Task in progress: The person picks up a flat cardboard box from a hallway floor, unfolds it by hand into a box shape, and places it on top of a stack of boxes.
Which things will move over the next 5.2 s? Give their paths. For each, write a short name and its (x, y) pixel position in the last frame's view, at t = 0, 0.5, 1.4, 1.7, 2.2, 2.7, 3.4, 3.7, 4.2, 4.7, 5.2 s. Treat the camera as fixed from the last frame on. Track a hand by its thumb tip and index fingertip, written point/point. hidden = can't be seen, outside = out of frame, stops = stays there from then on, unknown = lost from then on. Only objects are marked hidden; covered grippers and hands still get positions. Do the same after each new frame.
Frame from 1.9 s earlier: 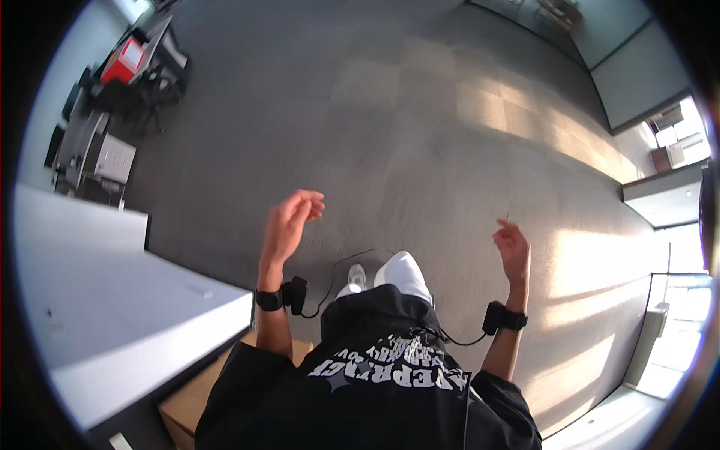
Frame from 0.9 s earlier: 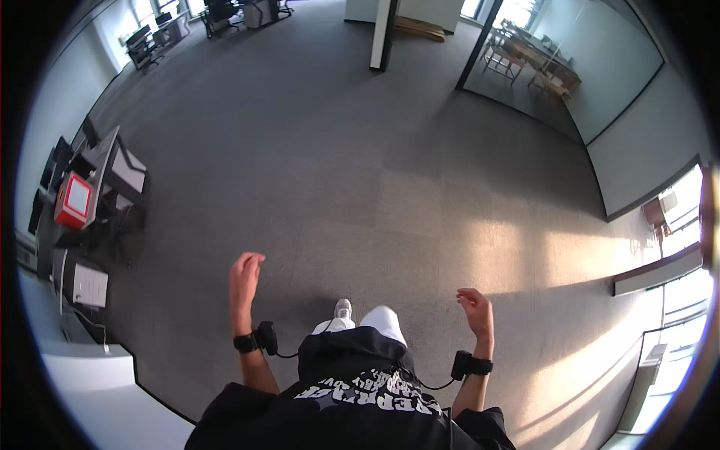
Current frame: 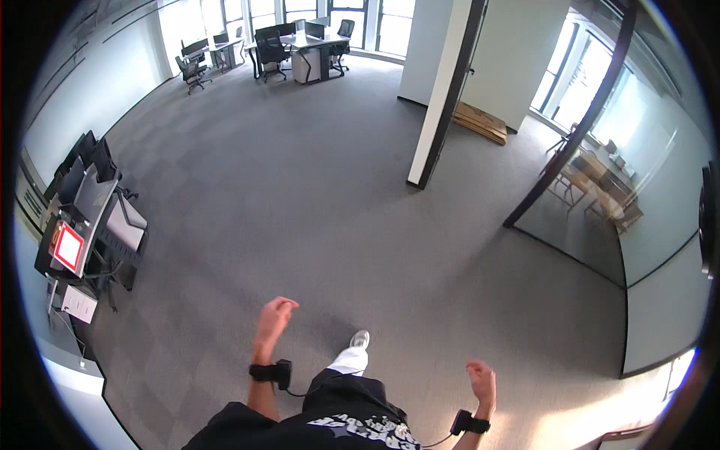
brown cardboard box with bow print: (480, 119) (480, 119) (480, 119) (480, 119) (480, 119) (480, 119) (480, 119) (480, 119) (480, 119) (480, 119) (490, 100)
left hand: (283, 301)/(291, 304) (456, 178)/(458, 185) (496, 107)/(498, 111) (487, 96)/(488, 100) (483, 86)/(484, 88) (495, 79)/(496, 81) (497, 86)/(499, 88) (501, 96)/(502, 98) (495, 104)/(496, 106) (498, 104)/(499, 106) (511, 95)/(505, 92)
right hand: (470, 368)/(469, 365) (510, 325)/(508, 324) (544, 177)/(541, 179) (546, 143)/(543, 144) (542, 119)/(540, 119) (543, 113)/(542, 113) (530, 103)/(529, 104) (515, 120)/(514, 121) (499, 133)/(504, 140) (505, 126)/(504, 130) (505, 97)/(504, 100)

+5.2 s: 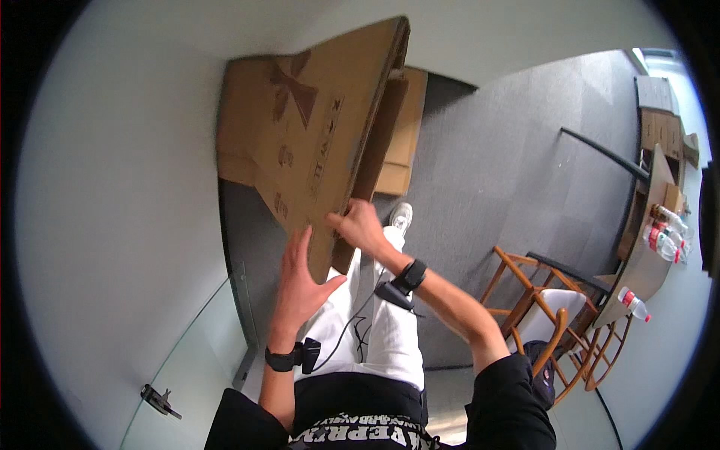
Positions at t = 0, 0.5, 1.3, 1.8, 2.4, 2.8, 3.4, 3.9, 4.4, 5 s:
brown cardboard box with bow print: (309, 129) (271, 153) (320, 249) (364, 323) (326, 361) (295, 372) (301, 423) (289, 427) (298, 443) (300, 446)
left hand: (339, 277)/(310, 230) (312, 289)/(267, 254) (305, 384)/(295, 369) (380, 426)/(367, 421) outside (327, 439)/(328, 437) outside outside outside outside
right hand: (332, 217)/(337, 212) (285, 246)/(291, 260) (371, 281)/(324, 251) (376, 350)/(351, 343) (299, 444)/(287, 447) (267, 424)/(254, 418) (266, 449)/(263, 448) outside/(259, 449) outside outside

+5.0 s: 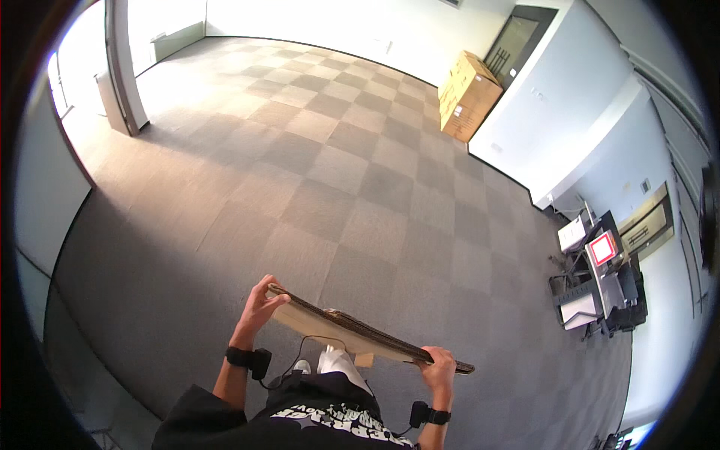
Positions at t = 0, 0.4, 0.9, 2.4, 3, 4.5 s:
brown cardboard box with bow print: (351, 331) (369, 239) (366, 153) (399, 77) (400, 61) (405, 59)
left hand: (288, 299)/(280, 297) (313, 209)/(305, 209) (315, 135)/(310, 136) (377, 64)/(373, 64) (378, 51)/(375, 52) (387, 49)/(385, 51)
right hand: (414, 360)/(423, 351) (417, 268)/(424, 262) (407, 169)/(409, 164) (417, 89)/(420, 88) (415, 69)/(416, 66) (417, 63)/(417, 66)

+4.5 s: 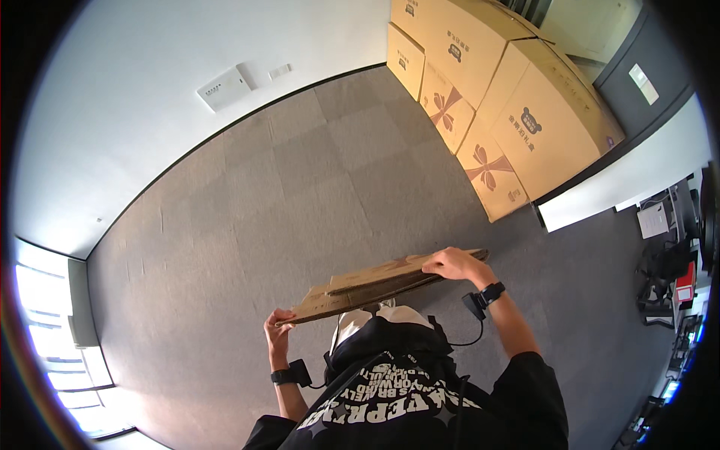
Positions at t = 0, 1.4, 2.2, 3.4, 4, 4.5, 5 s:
brown cardboard box with bow print: (371, 286) (393, 260) (415, 253) (391, 211) (365, 192) (358, 190) (356, 191)
left hand: (291, 325)/(289, 319) (251, 319)/(251, 314) (396, 283)/(397, 267) (315, 205)/(305, 207) (280, 241)/(275, 236) (280, 243)/(275, 239) (287, 249)/(285, 246)
right hand: (425, 270)/(427, 267) (477, 221)/(483, 220) (470, 219)/(479, 218) (465, 231)/(468, 217) (474, 222)/(478, 206) (460, 204)/(469, 175) (412, 133)/(398, 106)

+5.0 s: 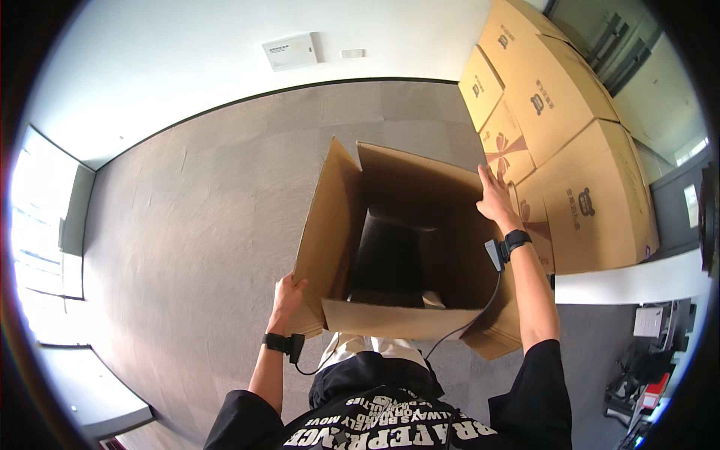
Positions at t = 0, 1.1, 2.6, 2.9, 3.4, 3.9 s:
brown cardboard box with bow print: (405, 247) (406, 256) (389, 264) stops
left hand: (306, 280)/(303, 274) (301, 272)/(298, 269) (318, 281)/(311, 266) (364, 300)/(353, 275) (362, 297)/(362, 282) (332, 300)/(300, 285)
right hand: (486, 201)/(482, 165) (449, 289)/(458, 268) (403, 314)/(409, 313) (398, 305)/(405, 307) (434, 328)/(448, 332) (427, 324)/(442, 319)

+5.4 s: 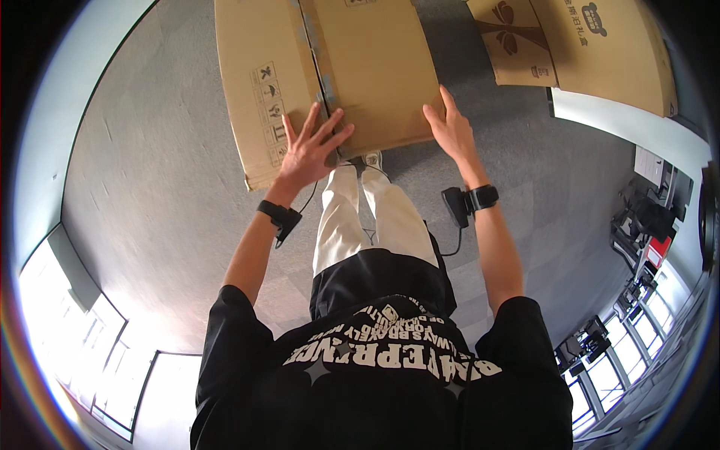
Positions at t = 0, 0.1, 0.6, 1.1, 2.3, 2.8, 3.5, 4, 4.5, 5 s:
brown cardboard box with bow print: (326, 79) (321, 81) (322, 91) (330, 84) outside hidden hidden hidden hidden hidden
left hand: (339, 161)/(354, 128) (335, 157)/(347, 122) (315, 125)/(314, 89) (264, 122)/(248, 96) (216, 145)/(223, 122) (271, 12)/(285, 0) outside unknown
right hand: (427, 108)/(446, 90) (430, 105)/(438, 89) (437, 144)/(432, 140) (398, 95)/(402, 90) outside unknown

